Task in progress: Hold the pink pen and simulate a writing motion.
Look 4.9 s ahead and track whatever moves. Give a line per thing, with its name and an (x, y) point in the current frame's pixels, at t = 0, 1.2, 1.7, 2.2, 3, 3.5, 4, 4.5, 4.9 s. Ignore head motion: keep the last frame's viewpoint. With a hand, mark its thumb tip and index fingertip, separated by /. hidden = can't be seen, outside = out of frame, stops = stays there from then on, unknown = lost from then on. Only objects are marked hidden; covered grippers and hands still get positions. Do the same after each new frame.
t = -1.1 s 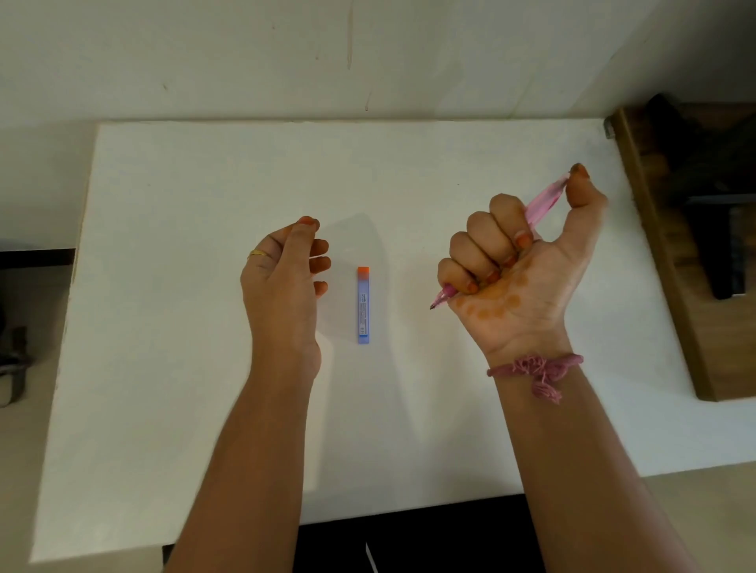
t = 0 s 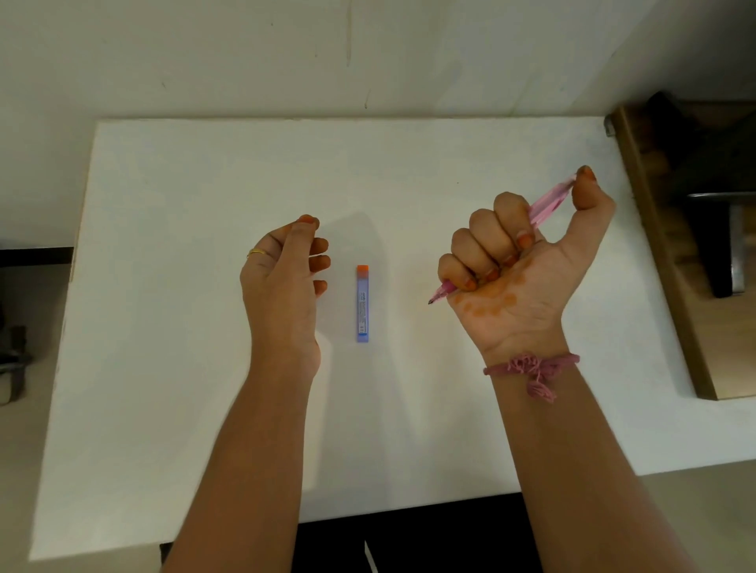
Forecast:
right hand: (574, 177)/(525, 249) (569, 177)/(523, 250) (562, 178)/(520, 254) (571, 172)/(526, 253) (570, 169)/(521, 249) (563, 166)/(520, 246) (566, 164)/(520, 246) (578, 169)/(523, 247) (570, 167)/(523, 248)

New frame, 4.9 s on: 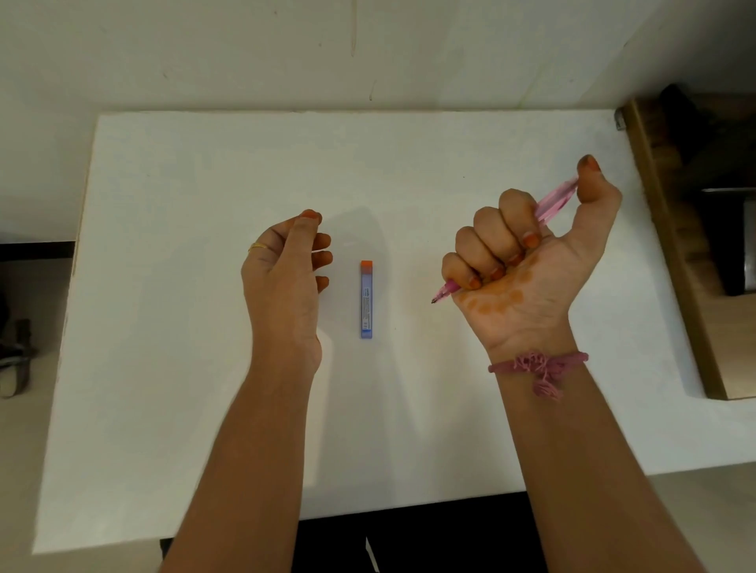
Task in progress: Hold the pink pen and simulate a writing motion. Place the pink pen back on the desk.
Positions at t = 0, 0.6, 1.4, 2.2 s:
pink pen: (507, 240) (503, 242) (434, 258) (399, 296)
left hand: (311, 212)/(320, 218) (307, 213)/(316, 219) (368, 251)/(346, 246) (373, 264)/(360, 255)
right hand: (582, 165)/(531, 247) (568, 166)/(530, 248) (428, 224)/(417, 231) (386, 259)/(396, 258)

